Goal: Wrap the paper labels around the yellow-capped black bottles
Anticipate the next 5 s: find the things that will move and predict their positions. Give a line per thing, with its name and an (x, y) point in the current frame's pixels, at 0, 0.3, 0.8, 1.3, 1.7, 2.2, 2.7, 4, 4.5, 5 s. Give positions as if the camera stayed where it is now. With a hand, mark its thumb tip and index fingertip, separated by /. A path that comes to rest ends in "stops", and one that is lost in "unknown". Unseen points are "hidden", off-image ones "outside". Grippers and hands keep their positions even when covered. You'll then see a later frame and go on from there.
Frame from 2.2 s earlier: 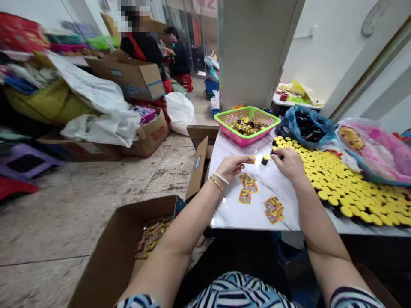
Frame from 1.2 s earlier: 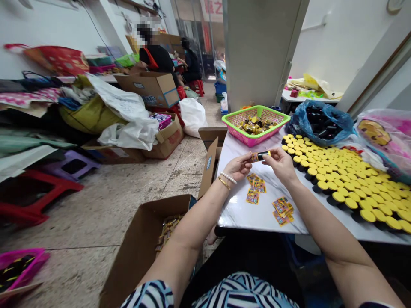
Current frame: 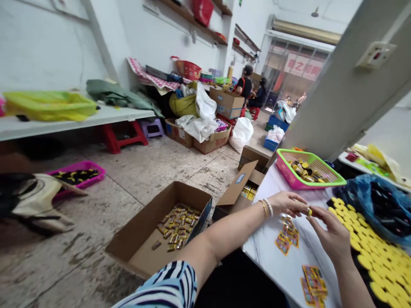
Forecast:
yellow-capped black bottle: (308, 211) (298, 203) (301, 206) (296, 208) (299, 210) (310, 209) (311, 211) (310, 205) (311, 210) (317, 179)
yellow printed label: (299, 200) (292, 198) (297, 203) (292, 206) (295, 208) (306, 206) (308, 209) (309, 205) (309, 205) (315, 178)
left hand: (310, 210)/(307, 206) (303, 207)/(300, 202) (304, 201)/(297, 203) (304, 201)/(298, 204) (306, 202)/(299, 207) (311, 200)/(305, 209) (313, 200)/(305, 211) (309, 194)/(304, 207) (313, 203)/(306, 209) (305, 193)/(296, 200)
right hand: (308, 218)/(310, 208) (300, 210)/(304, 203) (301, 211)/(306, 204) (297, 215)/(301, 207) (300, 210)/(303, 207) (313, 212)/(314, 206) (315, 216)/(316, 209) (311, 212)/(313, 202) (314, 212)/(314, 207) (319, 182)/(323, 175)

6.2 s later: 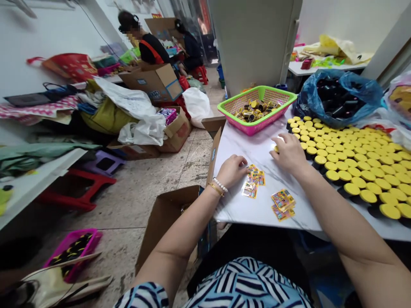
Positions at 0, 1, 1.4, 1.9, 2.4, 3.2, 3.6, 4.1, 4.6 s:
yellow-capped black bottle: (277, 150) hidden hidden hidden hidden hidden (269, 157) (273, 154) (258, 146)
yellow printed label: (251, 169) (258, 154) (262, 145) (254, 154) (258, 149) (251, 150) (245, 146) (248, 148) (248, 148)
left hand: (249, 170)/(248, 166) (255, 151)/(254, 151) (255, 139)/(256, 150) (258, 148)/(249, 160) (241, 138)/(246, 153) (251, 151)/(252, 151) (247, 147)/(250, 150) (245, 146)/(247, 148) (246, 146)/(247, 147)
right hand: (273, 151)/(272, 141) (256, 153)/(258, 156) (263, 144)/(270, 137) (251, 155)/(254, 158) (256, 149)/(260, 151) (250, 155)/(254, 160) (262, 152)/(264, 143) (273, 153)/(274, 150) (261, 145)/(262, 141)

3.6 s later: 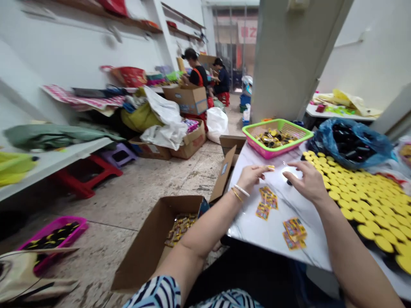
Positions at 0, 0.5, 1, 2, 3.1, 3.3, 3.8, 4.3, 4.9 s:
yellow-capped black bottle: (290, 181) (291, 181) (282, 170) (284, 169) (274, 173) (276, 173) (273, 177) stops
yellow printed label: (270, 168) (270, 170) (271, 170) (273, 169) (269, 170) (272, 172) (270, 176) stops
left hand: (273, 169)/(273, 172) (268, 167)/(270, 169) (269, 168)/(270, 169) (270, 166)/(270, 164) (276, 173)/(276, 171) (274, 170)/(274, 173) (274, 167)/(273, 176) (272, 164)/(272, 176) (273, 166)/(271, 181)
right hand: (284, 176)/(287, 168) (291, 179)/(292, 177) (286, 169)/(286, 166) (284, 172)/(286, 167) (276, 175)/(275, 174) (278, 179)/(276, 169) (278, 177)/(277, 173) (275, 181)/(277, 175) (275, 180)/(275, 174)

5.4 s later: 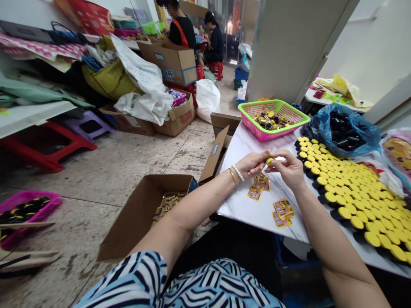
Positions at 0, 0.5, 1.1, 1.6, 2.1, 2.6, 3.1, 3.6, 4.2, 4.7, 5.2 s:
yellow-capped black bottle: hidden hidden hidden hidden (300, 153) (286, 167) hidden hidden hidden hidden hidden
yellow printed label: hidden hidden hidden hidden (262, 173) (268, 181) (270, 161) (270, 160) (270, 163) (271, 155) (272, 156)
left hand: (272, 146)/(266, 164) (271, 150)/(269, 162) (268, 147)/(265, 164) (267, 151)/(265, 158) (264, 172)/(262, 168) (269, 181)/(268, 181) (272, 161)/(267, 160) (273, 162)/(269, 162) (275, 154)/(267, 162) (271, 147)/(264, 158) (274, 150)/(266, 155)
right hand: (271, 163)/(272, 157) (274, 162)/(277, 160) (265, 165)/(267, 153) (296, 129)/(300, 126) (299, 155)/(300, 152) (280, 165)/(285, 162) (270, 160)/(273, 163) (272, 156)/(276, 153) (271, 157)/(270, 162) (275, 154)/(275, 158) (275, 155)/(274, 158)

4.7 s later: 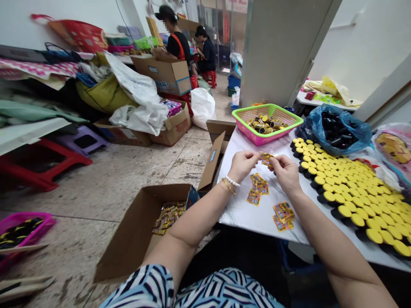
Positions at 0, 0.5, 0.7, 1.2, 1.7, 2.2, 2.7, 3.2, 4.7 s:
yellow-capped black bottle: hidden hidden hidden (279, 171) (280, 162) (276, 155) (281, 152) (277, 156) (269, 158)
left hand: (265, 151)/(259, 162) (268, 154)/(261, 159) (269, 155)/(264, 159) (267, 156)/(262, 158) (264, 156)/(265, 156) (261, 155)/(262, 154) (260, 156)/(261, 154) (261, 153)/(261, 154) (266, 158)/(266, 157)
right hand: (270, 157)/(271, 162) (270, 158)/(270, 162) (270, 159)/(269, 162) (273, 157)/(273, 155) (280, 162)/(280, 157) (281, 155)/(280, 151) (286, 151)/(285, 150) (279, 154)/(282, 154) (271, 165)/(272, 153)

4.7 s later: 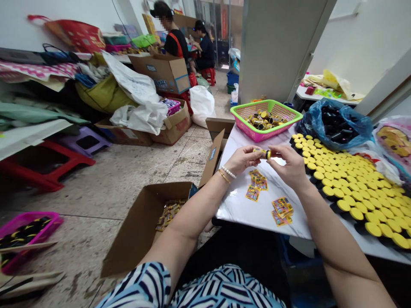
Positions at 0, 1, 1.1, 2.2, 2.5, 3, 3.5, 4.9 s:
yellow-capped black bottle: (266, 154) (262, 161) (262, 157) (260, 159) (257, 151) hidden hidden hidden
left hand: (264, 153)/(263, 153) (262, 152)/(261, 158) (261, 152)/(261, 157) (260, 148)/(260, 159) (254, 142)/(257, 154) (257, 148)/(255, 152) (256, 156)/(252, 159) unknown
right hand: (269, 160)/(269, 149) (265, 162)/(267, 155) (266, 160)/(267, 155) (262, 162)/(262, 152) (259, 151)/(259, 146) (299, 150)/(301, 148) (286, 166)/(284, 159) (277, 163)/(279, 151)

